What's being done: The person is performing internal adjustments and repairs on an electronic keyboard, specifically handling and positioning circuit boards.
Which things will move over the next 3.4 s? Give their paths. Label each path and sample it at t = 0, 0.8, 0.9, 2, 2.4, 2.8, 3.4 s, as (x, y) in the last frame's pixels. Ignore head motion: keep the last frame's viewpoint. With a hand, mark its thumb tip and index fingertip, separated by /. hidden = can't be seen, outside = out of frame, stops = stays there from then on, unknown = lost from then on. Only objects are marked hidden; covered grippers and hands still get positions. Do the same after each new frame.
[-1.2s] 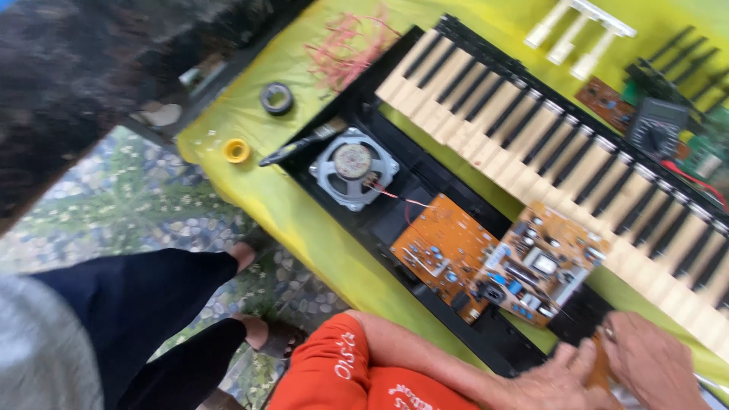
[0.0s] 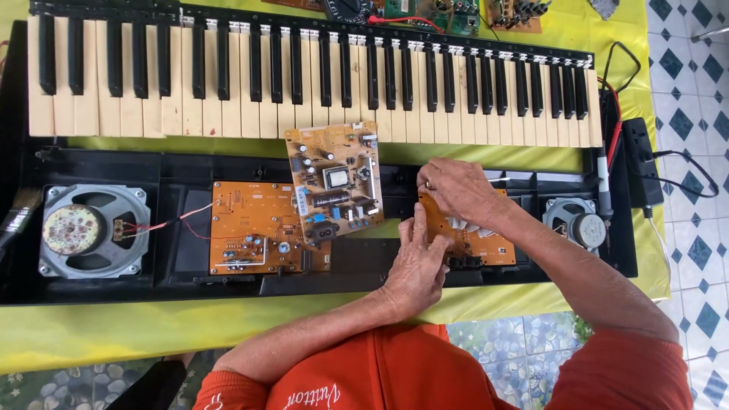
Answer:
small brass-capped screwdriver: hidden (464, 191) (462, 191) (416, 183) (416, 180) (416, 177) (422, 177)
right hand: (426, 191)/(427, 184) (439, 196)/(439, 185) (437, 196)/(438, 184) (409, 190)/(404, 175) (412, 196)/(418, 192) (417, 182)/(418, 174) (425, 175)/(425, 163)

